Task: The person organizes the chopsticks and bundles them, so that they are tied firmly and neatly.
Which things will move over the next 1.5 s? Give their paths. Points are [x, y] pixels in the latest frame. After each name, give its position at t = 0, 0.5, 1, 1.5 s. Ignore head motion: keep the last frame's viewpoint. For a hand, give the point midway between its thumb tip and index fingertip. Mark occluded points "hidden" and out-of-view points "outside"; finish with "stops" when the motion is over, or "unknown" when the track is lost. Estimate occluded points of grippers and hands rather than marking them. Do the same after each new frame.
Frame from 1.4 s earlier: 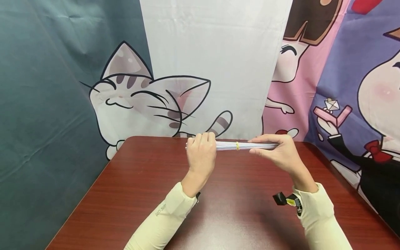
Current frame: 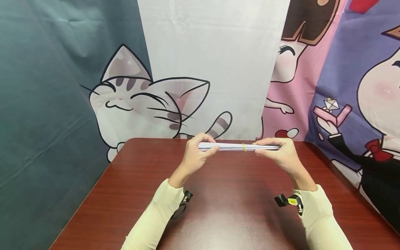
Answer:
bundle of white chopsticks with yellow band: [239, 147] [235, 148] [231, 151] [229, 161]
left hand: [216, 145] [212, 149] [207, 152] [206, 161]
right hand: [257, 149] [255, 150] [252, 154] [246, 163]

